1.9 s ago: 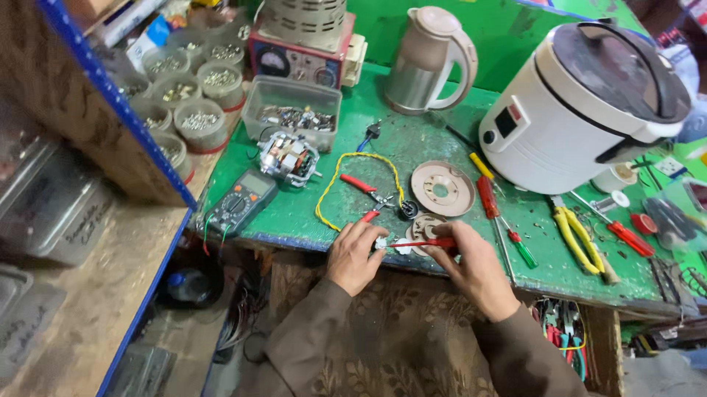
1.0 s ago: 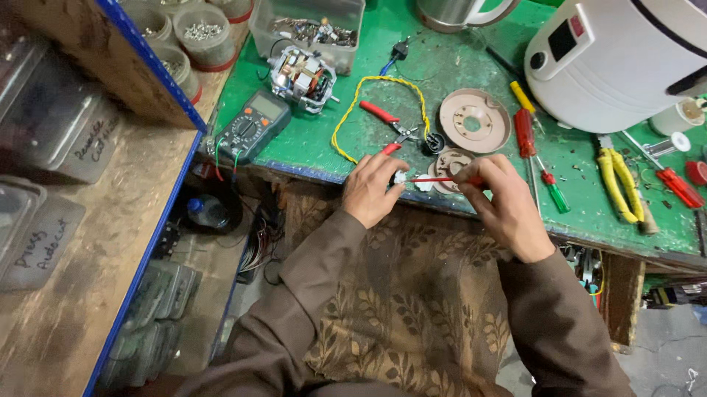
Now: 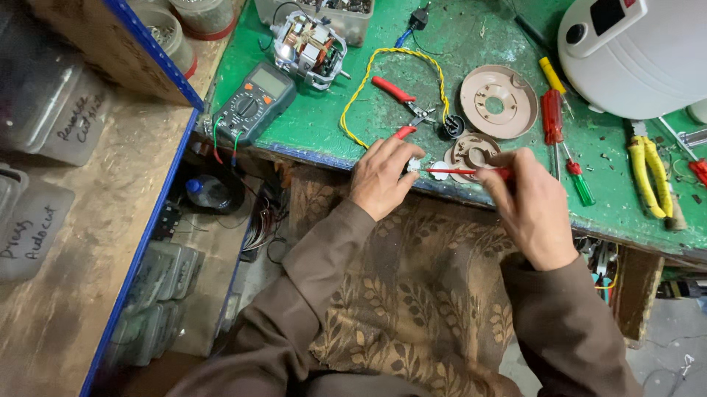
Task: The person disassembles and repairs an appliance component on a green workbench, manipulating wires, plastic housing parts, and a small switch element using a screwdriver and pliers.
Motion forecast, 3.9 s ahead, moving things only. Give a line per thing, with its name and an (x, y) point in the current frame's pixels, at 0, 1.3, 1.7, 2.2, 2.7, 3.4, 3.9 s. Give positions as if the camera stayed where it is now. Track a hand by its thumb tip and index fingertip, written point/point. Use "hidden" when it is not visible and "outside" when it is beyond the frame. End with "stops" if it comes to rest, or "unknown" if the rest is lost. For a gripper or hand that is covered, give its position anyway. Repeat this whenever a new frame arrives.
thin red screwdriver: (468, 172) (545, 177) stops
white round plug body: (414, 165) (428, 174) stops
yellow twisted wire with black connector: (372, 56) (357, 93) (358, 126) (348, 168) (349, 184) (339, 178) (337, 183)
left hand: (416, 175)/(422, 155) (388, 164)/(404, 163) (414, 218)/(432, 209) (439, 275)/(436, 270) (438, 291)/(438, 290) (416, 261)/(411, 254) (420, 274)/(414, 265)
right hand: (481, 175)/(497, 163) (458, 210)/(464, 192) (438, 212)/(439, 204) (438, 262)/(435, 253) (440, 284)/(450, 270) (456, 264)/(445, 237) (427, 265)/(424, 258)

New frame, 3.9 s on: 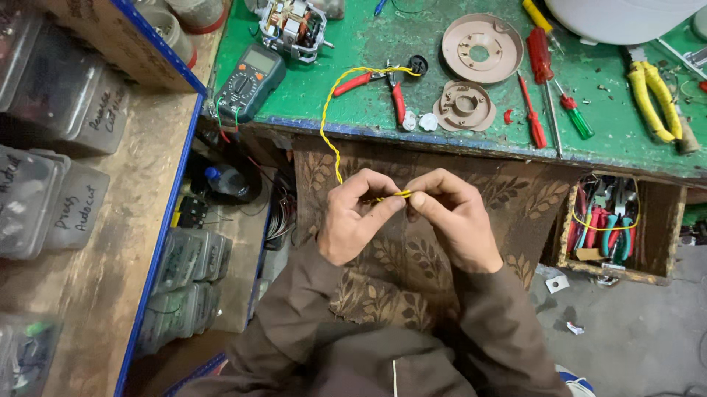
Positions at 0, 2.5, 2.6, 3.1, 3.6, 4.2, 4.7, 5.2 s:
white round plug body: (409, 121) (477, 130) (481, 138) (506, 168) (446, 226) (448, 241) stops
yellow twisted wire with black connector: (323, 132) outside outside (422, 224) (339, 244) (403, 218) stops
left hand: (401, 199)/(396, 193) outside outside (428, 116)/(442, 118) (431, 233)/(431, 224) (436, 248)/(438, 244) stops
right hand: (411, 195)/(409, 190) (469, 140)/(484, 109) (475, 150)/(490, 118) (496, 184)/(512, 152) (442, 237)/(447, 210) (445, 254)/(446, 228) stops

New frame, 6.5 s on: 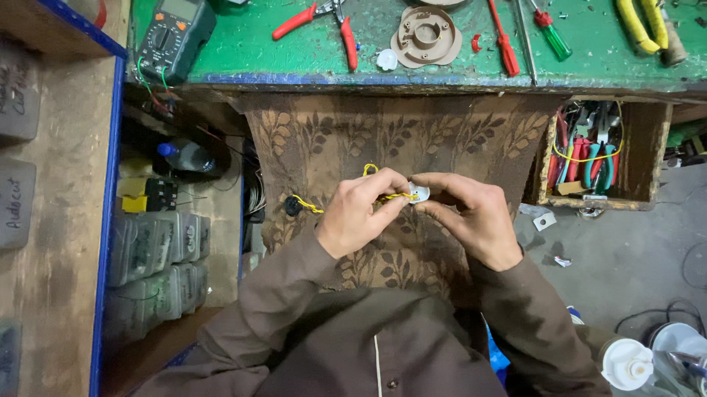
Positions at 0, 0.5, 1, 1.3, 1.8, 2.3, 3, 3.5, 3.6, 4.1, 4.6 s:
thin red screwdriver: (503, 39) (503, 39) (503, 39) (503, 39) (503, 39) (503, 31) (444, 199) (458, 177) (504, 188) (492, 182) (475, 177)
white round plug body: (418, 193) (410, 195) (406, 204) (402, 202) (395, 189) (365, 110) (357, 119) (362, 121) (366, 122) (372, 131) (371, 129)
yellow twisted wire with black connector: (369, 167) (359, 204) (367, 198) (380, 219) (382, 210) (376, 186) (364, 180) (356, 179) (354, 180) (279, 196) (285, 201)
left hand: (403, 197)/(407, 192) (397, 199)/(399, 193) (397, 206)/(391, 195) (394, 209)/(387, 196) (387, 196)/(375, 183) (365, 122)/(351, 119) (354, 135)/(341, 134) (363, 137)/(346, 142) (369, 141)/(348, 145) (376, 156)/(351, 156) (377, 151)/(353, 155)
right hand: (416, 206)/(417, 178) (404, 211)/(409, 180) (401, 215)/(405, 183) (399, 217)/(400, 184) (397, 200)/(391, 174) (506, 52)/(527, 47) (428, 208)/(438, 193) (418, 186)/(425, 180) (434, 183)/(456, 179) (415, 174)/(442, 163) (403, 160)/(433, 158)

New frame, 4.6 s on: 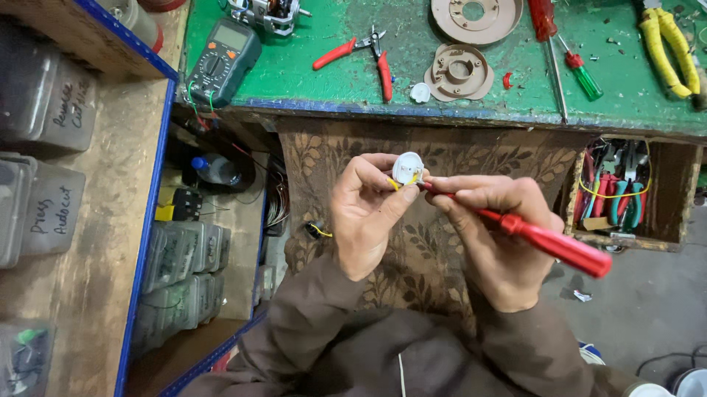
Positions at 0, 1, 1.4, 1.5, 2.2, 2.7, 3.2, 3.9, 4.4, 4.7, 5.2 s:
thin red screwdriver: (513, 225) (502, 229) (487, 191) (496, 173) (466, 158) (416, 119) (419, 118) (419, 118) (414, 109) (419, 112) (399, 113)
white round plug body: (408, 169) (391, 179) (384, 162) (372, 150) (364, 101) stops
yellow twisted wire with black connector: (321, 232) (375, 194) (387, 213) (386, 215) (385, 207) (382, 207) (382, 207) (382, 207) (380, 208) (379, 204) (383, 202)
left hand: (412, 190)/(388, 192) (399, 193)/(370, 196) (391, 175)/(367, 181) (381, 165)/(359, 172) (366, 112)/(355, 111) stops
right hand: (439, 202)/(470, 203) (430, 211)/(460, 208) (424, 182)/(451, 178) (434, 169)/(452, 163) (458, 160)/(483, 127) (420, 125)/(429, 121) (424, 120)/(433, 111) (423, 120)/(433, 111) (412, 112)/(435, 97) (416, 118)/(439, 106) (417, 129)/(409, 111)

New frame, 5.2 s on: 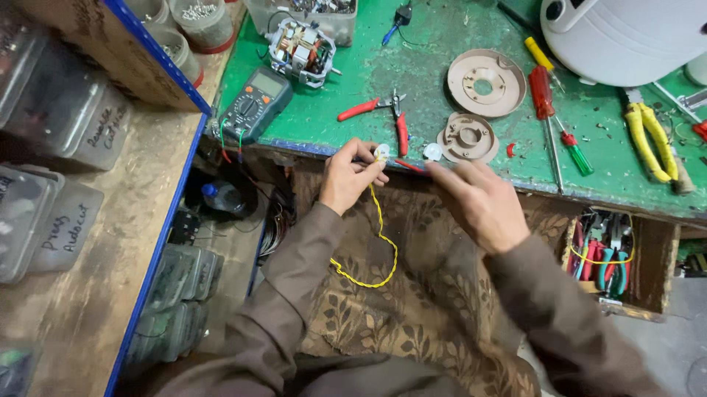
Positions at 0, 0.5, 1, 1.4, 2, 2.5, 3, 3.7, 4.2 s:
thin red screwdriver: (420, 170) (420, 170) (411, 168) (415, 175) (459, 228) (464, 237) (459, 231) (458, 243) (464, 245)
white round plug body: (382, 152) (382, 152) (382, 153) (384, 155) (417, 220) (424, 255) (421, 239) (420, 233) (425, 230)
yellow twisted wire with black connector: (394, 249) (394, 253) (396, 254) (397, 259) (394, 268) (394, 280) (330, 268) (395, 273) (328, 276)
left hand: (384, 163)/(377, 160) (386, 164)/(379, 162) (383, 164)/(376, 162) (385, 165)/(378, 162) (408, 226)/(403, 221) (417, 244)/(412, 241) (418, 243)/(419, 243) (408, 227)/(403, 219) (412, 233)/(406, 231)
right hand: (435, 185)/(429, 169) (425, 173)/(421, 173) (437, 183)/(433, 177) (416, 185)/(415, 188) (419, 232)/(421, 203) (421, 244)/(424, 220) (426, 243)/(429, 246) (415, 247)/(423, 219) (420, 240)/(432, 216)

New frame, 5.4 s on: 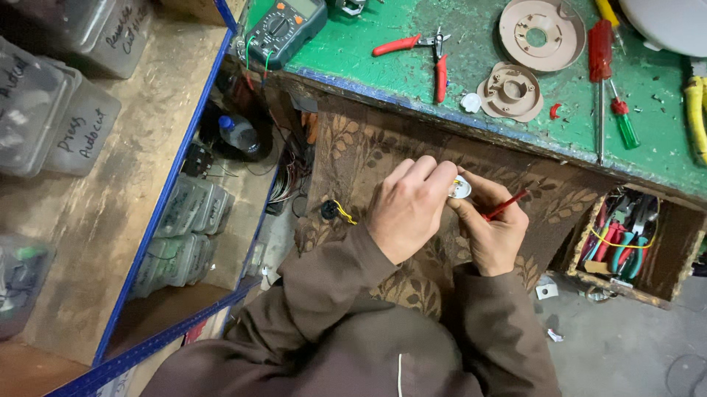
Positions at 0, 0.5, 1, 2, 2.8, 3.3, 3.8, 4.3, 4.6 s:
thin red screwdriver: (499, 210) (501, 204) (494, 210) (486, 179) (482, 201) (492, 142) (465, 132) stops
white round plug body: (460, 187) (458, 184) (453, 189) (440, 184) (419, 118) (432, 94) (426, 97) stops
yellow twisted wire with black connector: (346, 216) (434, 185) (426, 216) (420, 228) (421, 198) (422, 194) (424, 192) stops
left hand: (446, 185)/(447, 183) (447, 186)/(451, 176) (441, 190)/(443, 184) (429, 195)/(424, 187) (426, 137)/(423, 99) (432, 110)/(438, 77) (430, 115)/(434, 80) (427, 114)/(431, 83) (426, 112)/(430, 84)
right hand: (450, 197)/(470, 175) (449, 196)/(467, 173) (443, 202)/(463, 178) (441, 198)/(439, 165) (490, 185)/(469, 160) (463, 121)/(456, 105) (439, 122)/(444, 110) stops

